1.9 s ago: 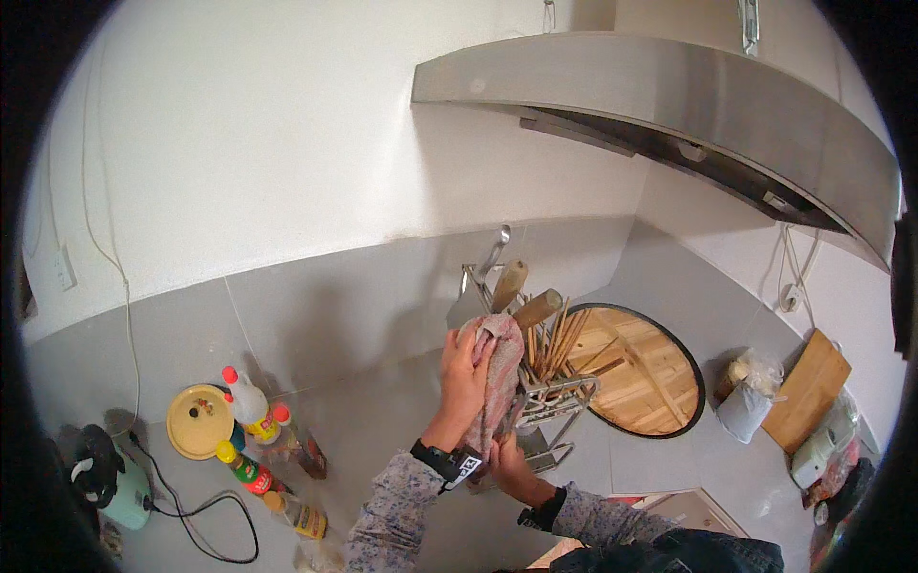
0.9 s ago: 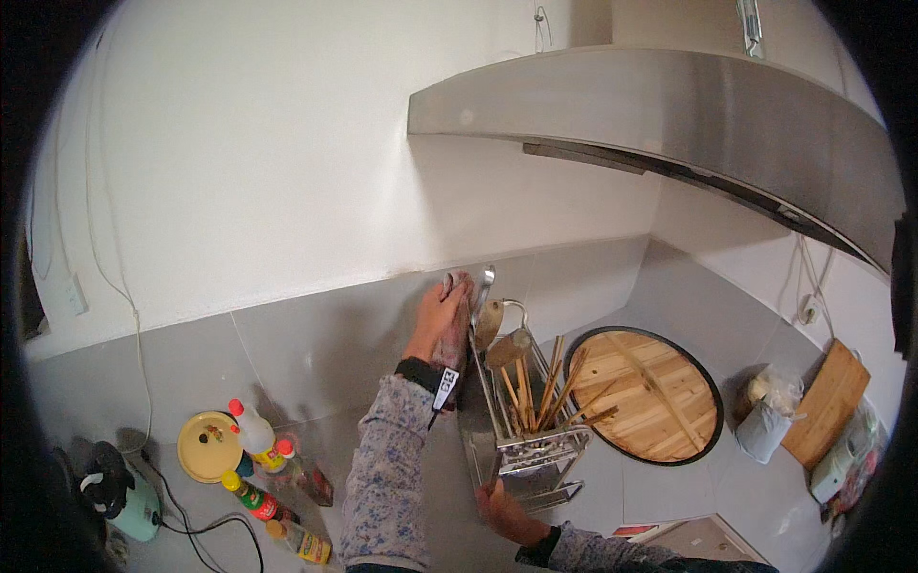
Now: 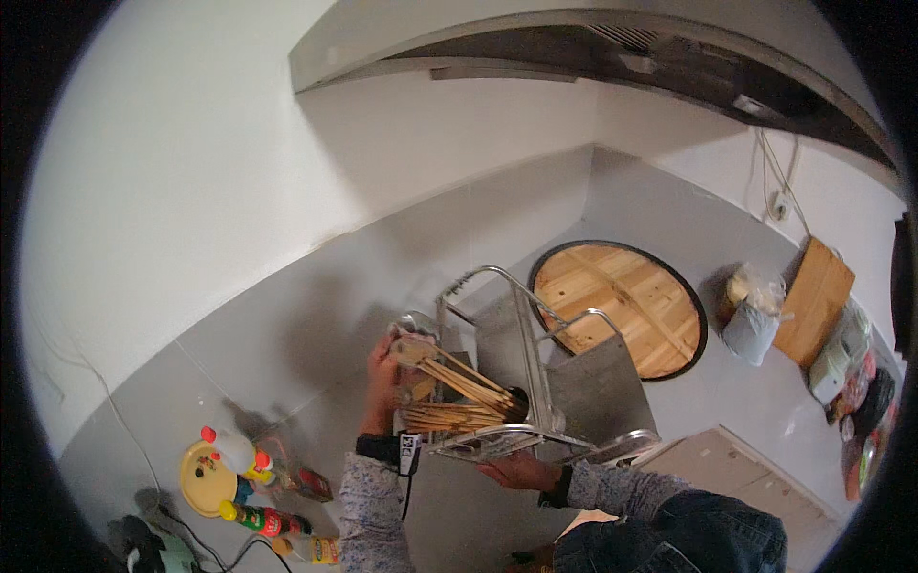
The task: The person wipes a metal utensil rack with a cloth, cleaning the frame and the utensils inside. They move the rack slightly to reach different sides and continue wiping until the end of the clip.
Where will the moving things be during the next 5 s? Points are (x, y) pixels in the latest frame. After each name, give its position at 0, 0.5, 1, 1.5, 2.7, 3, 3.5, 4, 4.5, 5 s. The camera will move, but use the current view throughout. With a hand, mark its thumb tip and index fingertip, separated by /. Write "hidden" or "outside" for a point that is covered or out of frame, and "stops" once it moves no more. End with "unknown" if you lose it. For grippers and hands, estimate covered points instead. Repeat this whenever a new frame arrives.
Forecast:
metal utensil rack with knives and chopsticks: (519, 380) (483, 366) (498, 365) (507, 370) (515, 349) stops
pink cleaning cloth: (404, 370) (379, 363) (416, 362) (403, 309) (455, 412) (471, 463) (463, 446) (465, 468) (460, 428) (439, 415)
left hand: (404, 349)/(412, 336) (365, 305)/(372, 291) (416, 295)/(416, 283) (398, 253)/(396, 245) (458, 366)/(456, 348) (474, 442)/(468, 426) (458, 435)/(454, 418) (460, 437)/(449, 426) (460, 369)/(448, 356) (484, 402)/(478, 393)
right hand: (484, 477)/(475, 463) (435, 466)/(436, 456) (452, 452)/(456, 447) (547, 441)/(566, 434) (538, 429)/(551, 432) (539, 424)/(554, 428) (544, 423)/(554, 426) (548, 421)/(559, 429) (559, 430)/(562, 434) (556, 432)/(554, 426)

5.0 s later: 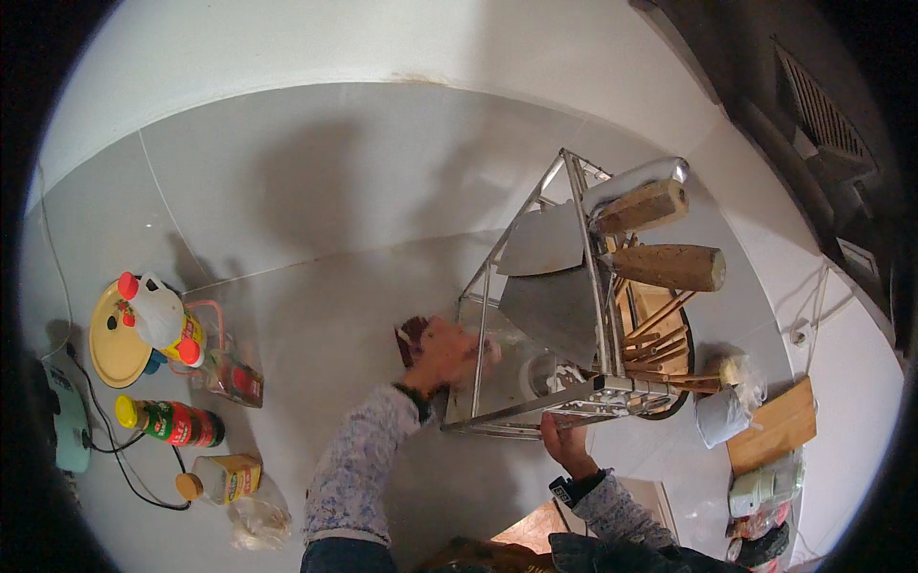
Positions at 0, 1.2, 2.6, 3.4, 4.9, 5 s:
metal utensil rack with knives and chopsticks: (545, 312) (534, 310) (525, 307) (445, 296) (357, 275) (355, 274)
pink cleaning cloth: (427, 348) (411, 397) (400, 406) (403, 504) (458, 358) (445, 361)
left hand: (487, 358)/(484, 343) (452, 368)/(446, 364) (445, 392)/(443, 386) (391, 467)/(386, 460) (377, 422)/(374, 418) (378, 423)/(377, 421)
right hand: (541, 422)/(543, 416) (540, 419)/(543, 407) (532, 417)/(535, 406) (440, 419)/(453, 427) (423, 381)/(416, 347) (416, 381)/(405, 350)

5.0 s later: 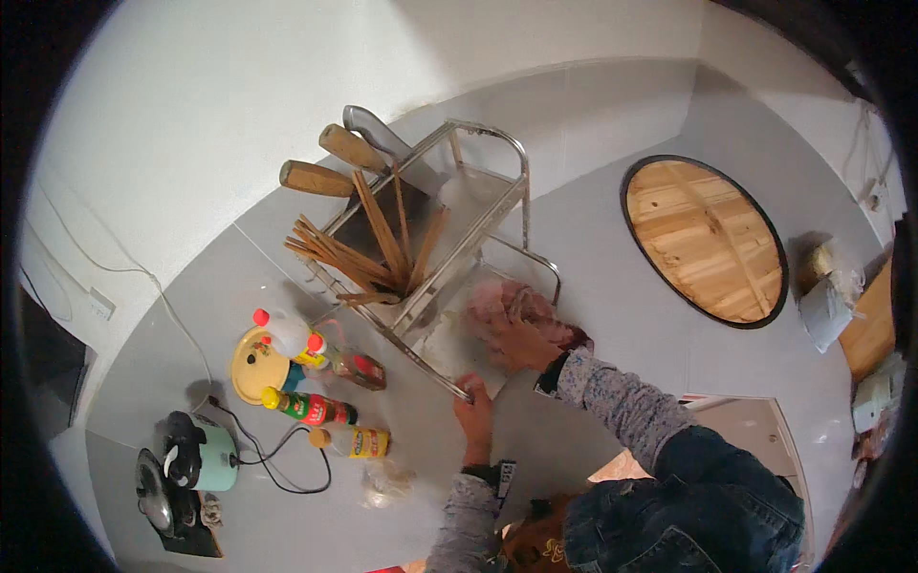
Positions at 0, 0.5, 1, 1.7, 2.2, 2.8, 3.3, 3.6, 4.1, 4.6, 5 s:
metal utensil rack with knives and chopsticks: (429, 266) (452, 281) (454, 278) (442, 277) (431, 287) (426, 285) (411, 294) stops
pink cleaning cloth: (516, 312) (510, 323) (509, 324) (509, 315) (527, 333) (501, 334) (485, 342) (479, 343) (471, 348) (476, 324) (513, 326)
left hand: (476, 379)/(477, 378) (484, 399)/(485, 398) (489, 397)/(488, 394) (480, 402)/(485, 399) (477, 403)/(483, 400) (477, 406)/(481, 412) (476, 407)/(481, 414) (473, 410)/(479, 418) stops
right hand: (498, 335)/(480, 311) (483, 343)/(477, 331) (479, 320)/(483, 312) (490, 319)/(488, 311) (501, 322)/(493, 308) (463, 328)/(461, 323) (442, 385)/(436, 382) (422, 378)/(422, 378) (416, 396)/(416, 392) (438, 361)/(434, 360) (481, 360)/(475, 354)

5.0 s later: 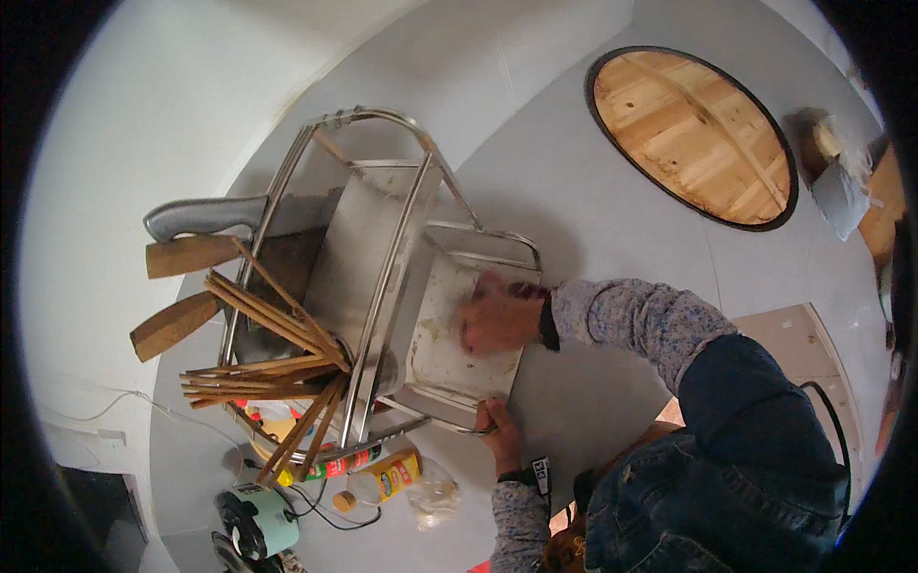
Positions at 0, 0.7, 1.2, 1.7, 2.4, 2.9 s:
pink cleaning cloth: (509, 294) (530, 278) (570, 326) (589, 328) (596, 365) (583, 280)
left hand: (490, 401)/(501, 408) (489, 399)/(500, 405) (491, 396)/(500, 403) (489, 393)/(499, 400) (490, 401)/(494, 414) (478, 420)/(481, 429)
right hand: (486, 343)/(478, 338) (488, 292)/(478, 280) (516, 343)/(502, 333) (538, 343)/(522, 325) (553, 432)/(539, 429) (582, 283)/(576, 259)

